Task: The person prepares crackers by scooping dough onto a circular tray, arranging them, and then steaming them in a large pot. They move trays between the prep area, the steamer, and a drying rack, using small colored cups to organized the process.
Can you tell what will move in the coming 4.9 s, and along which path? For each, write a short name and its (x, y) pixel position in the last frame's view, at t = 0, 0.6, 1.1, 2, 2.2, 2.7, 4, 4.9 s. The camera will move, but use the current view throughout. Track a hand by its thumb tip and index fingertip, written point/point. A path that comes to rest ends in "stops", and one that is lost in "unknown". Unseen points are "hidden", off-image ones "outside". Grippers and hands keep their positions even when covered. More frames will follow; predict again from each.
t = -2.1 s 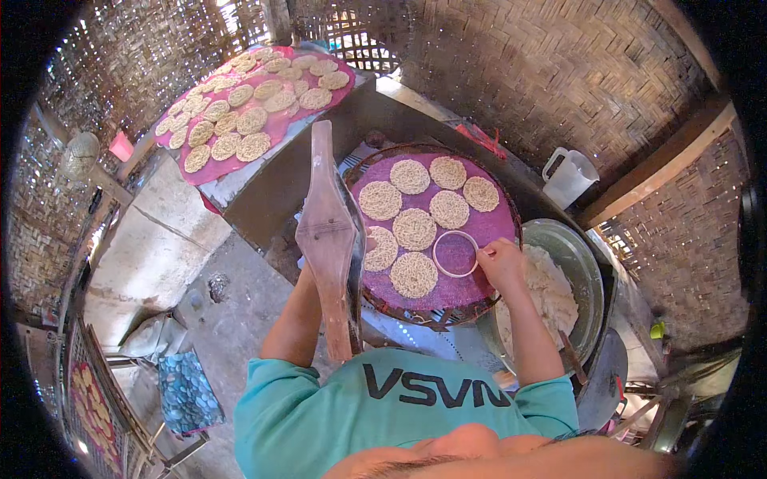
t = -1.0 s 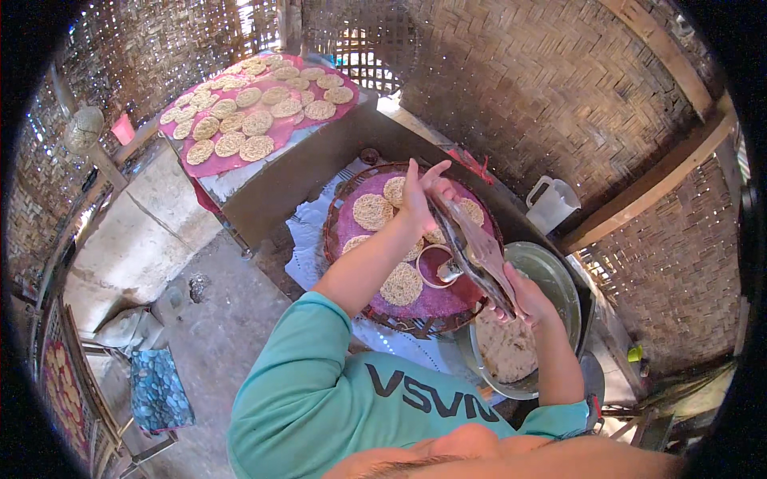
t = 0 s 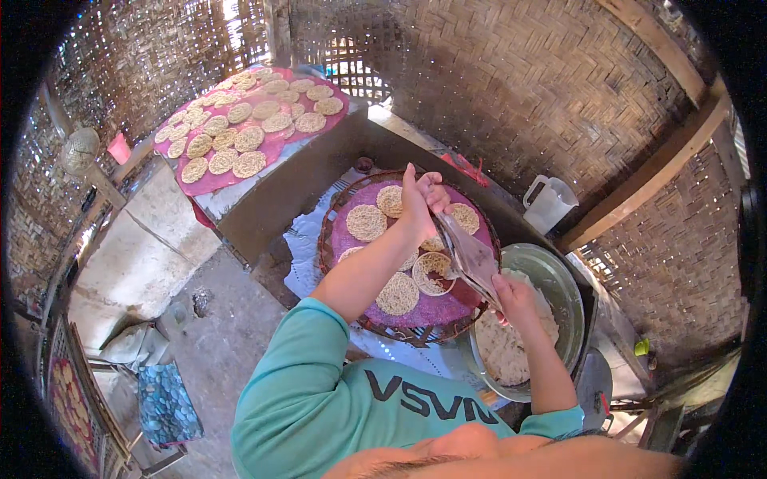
wooden press handle with white plunger: (473, 254) (492, 241) (606, 259) (580, 310) (565, 272) (557, 270) (540, 294) (517, 328)
dark wooden press base with metal barrel: (455, 260) (472, 248) (576, 276) (507, 301) (491, 274) (481, 279) (488, 271) (483, 288)
left hand: (407, 165)/(442, 175) (443, 245)/(434, 248) (561, 250)/(553, 244) (540, 285)/(556, 264) (505, 257)/(523, 271) (493, 261)/(514, 277) (507, 271)/(516, 266) (507, 325)/(503, 289)
right hand: (496, 276)/(491, 294) (511, 277)/(499, 283) (614, 255)/(621, 238) (625, 326)/(629, 322) (555, 325)/(596, 316) (507, 316)/(529, 308) (545, 353)/(550, 350) (537, 391)/(539, 386)

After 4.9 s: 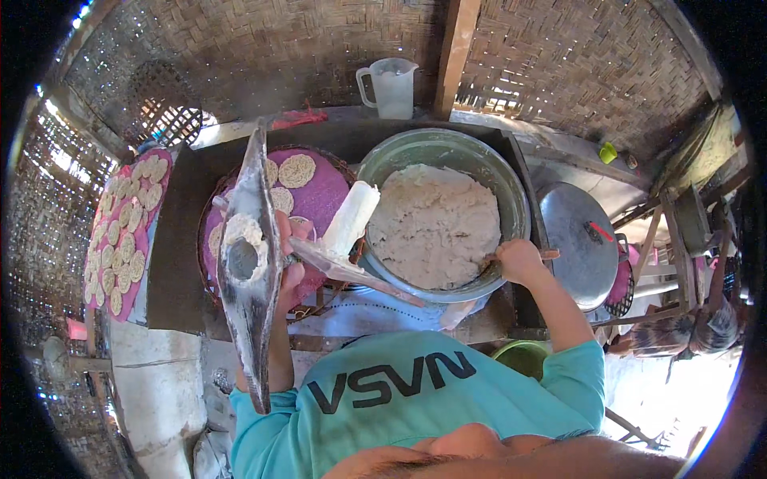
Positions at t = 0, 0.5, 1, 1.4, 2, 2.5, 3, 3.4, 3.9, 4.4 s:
wooden press handle with white plunger: (333, 259) (349, 264) (374, 238) (398, 232) (389, 224) (388, 226) (385, 233) (390, 226) (406, 191) (397, 193)
dark wooden press base with metal barrel: (248, 255) (286, 258) (388, 213) (420, 212) (387, 181) (404, 198) (388, 189) (408, 198) (413, 153) (376, 140)
wooden dough spatula: (518, 256) (509, 269) (512, 220) (506, 198) (539, 165) (513, 178) (535, 167) (507, 182) (459, 180) (469, 210)
left hand: (308, 267)/(284, 234) (309, 256)/(314, 231) (391, 205)/(401, 191) (425, 225)/(427, 195) (396, 183)/(399, 171) (399, 206)/(392, 193) (386, 189)/(391, 177) (405, 205)/(399, 196) (415, 160)/(406, 140) (375, 143)/(389, 136)
right hand: (509, 266)/(507, 260) (497, 281)/(494, 275) (534, 233)/(526, 221) (530, 211)/(519, 192) (534, 187)/(542, 175) (498, 198)/(498, 189) (530, 183)/(536, 169) (475, 210)/(472, 199) (474, 200)/(475, 190) (471, 223)/(480, 214)

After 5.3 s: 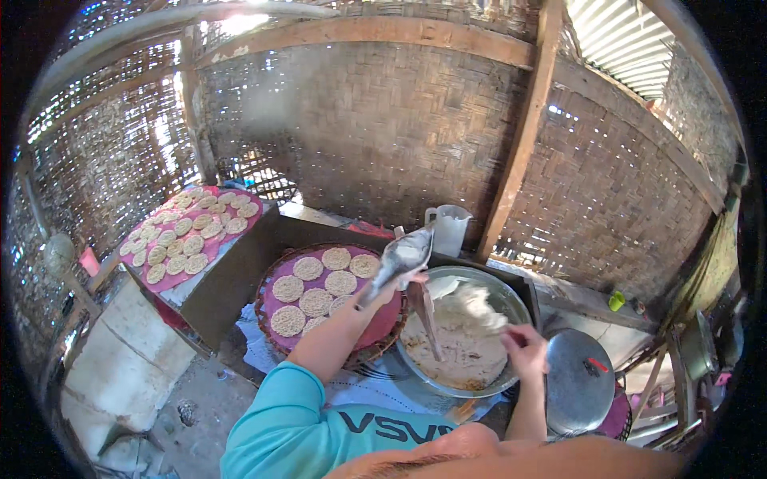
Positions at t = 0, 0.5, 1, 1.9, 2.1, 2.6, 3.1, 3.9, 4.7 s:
wooden press handle with white plunger: (423, 299) (417, 312) (378, 281) (365, 255) (385, 258) (370, 271) (363, 282) (363, 255) (241, 301)
dark wooden press base with metal barrel: (405, 254) (358, 273) (346, 292) (337, 279) (359, 282) (356, 286) (348, 296) (349, 273) (273, 311)
white ring mold: (344, 307) (344, 307) (344, 307) (344, 307) (344, 307) (344, 307) (344, 307) (344, 307) (372, 300)
wooden dough spatula: (503, 327) (490, 375) stops
left hand: (420, 258)/(428, 249) (385, 298)/(395, 243) (355, 309)/(360, 283) (291, 212)/(327, 178) (314, 203)/(342, 202) (308, 225)/(327, 227) (301, 230)/(321, 237) (355, 281)/(360, 259) (255, 290)/(277, 290)
right hand: (502, 338)/(507, 334) (470, 310)/(409, 313) (367, 313)/(378, 257) (407, 281)/(382, 295) (414, 273)/(396, 296) (388, 283)/(389, 305) (379, 304)/(382, 318) (379, 280)/(381, 270) (388, 293)/(394, 298)

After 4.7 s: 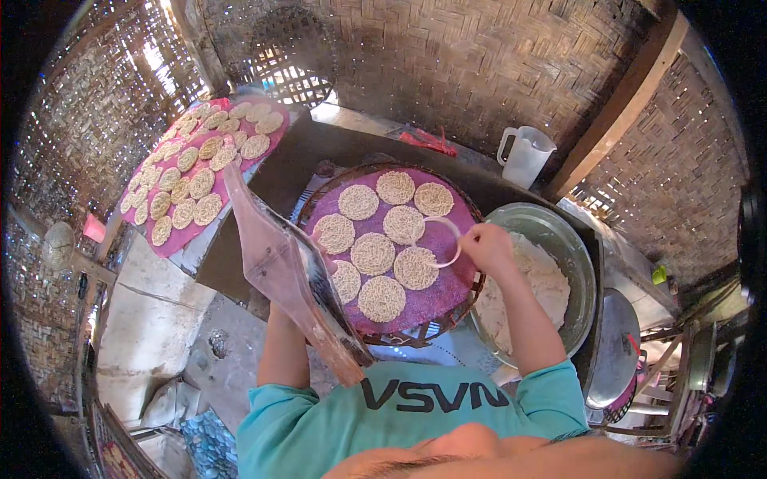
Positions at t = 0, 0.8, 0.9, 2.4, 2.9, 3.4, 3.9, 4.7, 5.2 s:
wooden press handle with white plunger: (271, 257) (349, 232) (389, 213) (471, 197) (468, 220) (473, 216) (488, 197) (552, 322) (480, 374)
dark wooden press base with metal barrel: (314, 266) (315, 232) (356, 223) (456, 210) (453, 232) (457, 227) (474, 212) (536, 323) (461, 376)
white ring mold: (439, 242) (445, 237) (448, 237) (448, 237) (448, 237) (448, 237) (448, 237) (455, 229) (339, 270)
left hand: (289, 242)/(317, 235) (362, 245)/(352, 218) (388, 236)/(373, 204) (390, 128)/(419, 125) (392, 142)/(418, 146) (398, 139)/(424, 147) (461, 186)/(469, 201) (462, 246)/(438, 187) (359, 282)/(302, 244)
right hand: (464, 242)/(468, 246) (464, 235)/(457, 240) (465, 240)/(445, 249) (493, 213)/(499, 238) (491, 238)/(496, 262) (496, 237)/(503, 255) (513, 231)/(506, 248) (542, 365)/(542, 353) (496, 401)/(499, 392)

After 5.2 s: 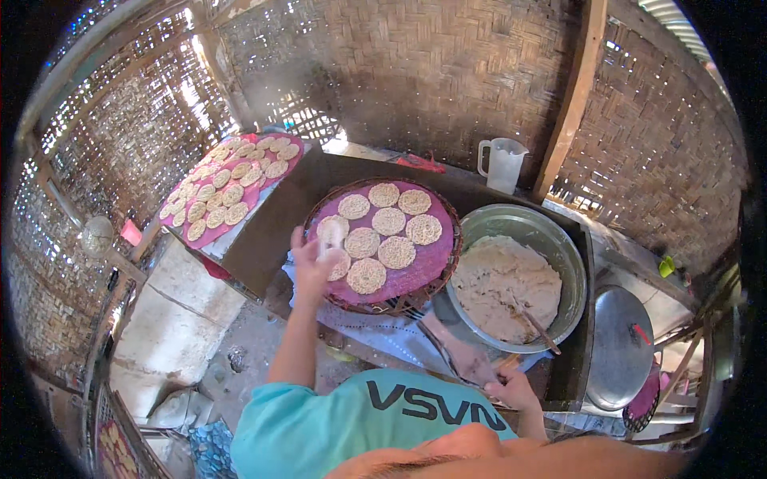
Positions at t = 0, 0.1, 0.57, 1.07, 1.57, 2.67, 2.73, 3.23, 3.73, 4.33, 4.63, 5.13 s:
wooden press handle with white plunger: (467, 359) (462, 361) (437, 336) (425, 340) stops
dark wooden press base with metal barrel: (448, 362) (442, 363) (444, 327) (442, 340) stops
white ring mold: (327, 243) (291, 257) (329, 298) stops
round pink mesh mat with crackers: (379, 241) (379, 241) (379, 241) (381, 243) (384, 244) (279, 176) (268, 171) (233, 175) (221, 180) stops
left hand: (344, 256)/(304, 233) (304, 264)/(272, 258) (309, 265)/(296, 258) (325, 220)/(324, 218) (329, 216)/(322, 217) (238, 153)/(241, 149) (229, 151)/(231, 150) (196, 170)/(194, 170) (159, 313)/(154, 314) (389, 386)/(387, 387) (427, 348)/(436, 357) (435, 307)/(453, 310)
right hand: (484, 387)/(490, 382) (475, 388)/(485, 381) (449, 356)/(460, 342) (464, 266)/(469, 268) (454, 256)/(462, 260) (337, 163)/(331, 147) (320, 155)/(315, 141) (274, 155)/(275, 147) (446, 314)/(459, 305) outside outside (618, 428)/(618, 424)

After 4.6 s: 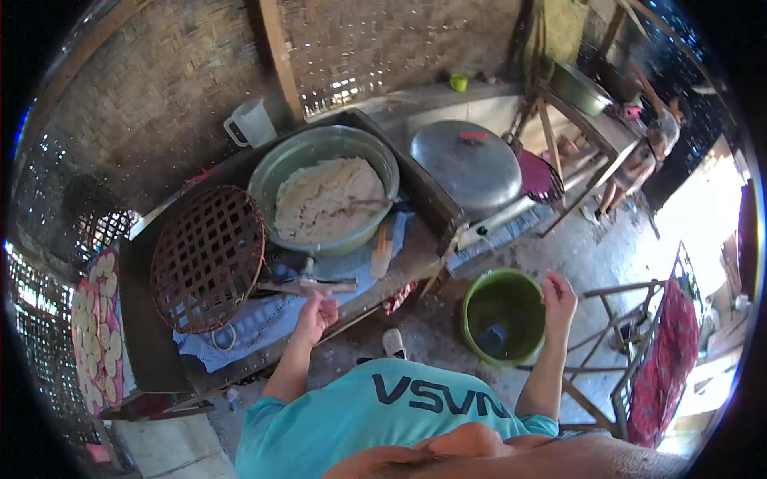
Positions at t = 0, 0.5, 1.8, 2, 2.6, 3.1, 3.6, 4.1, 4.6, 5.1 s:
metal pot lid with red handle: (466, 164) (466, 164) (459, 140) (436, 115) (369, 133) (356, 149) (351, 151) stops
left hand: (314, 294)/(330, 294) (288, 261)/(305, 252) (299, 275)/(309, 267) (301, 274)/(311, 266) (305, 268)/(316, 260) (306, 268)/(316, 261) (305, 268)/(313, 259) (292, 271)/(302, 267) (237, 299)/(251, 299) (222, 321)/(221, 312)
right hand: (549, 281)/(549, 275) (527, 201)/(524, 200) (475, 106)/(481, 111) (444, 76)/(454, 82) (372, 97)/(379, 95) (348, 105)/(359, 104) (356, 109)/(357, 102) (418, 94)/(413, 84) (541, 175)/(538, 173) (515, 169)/(513, 166)

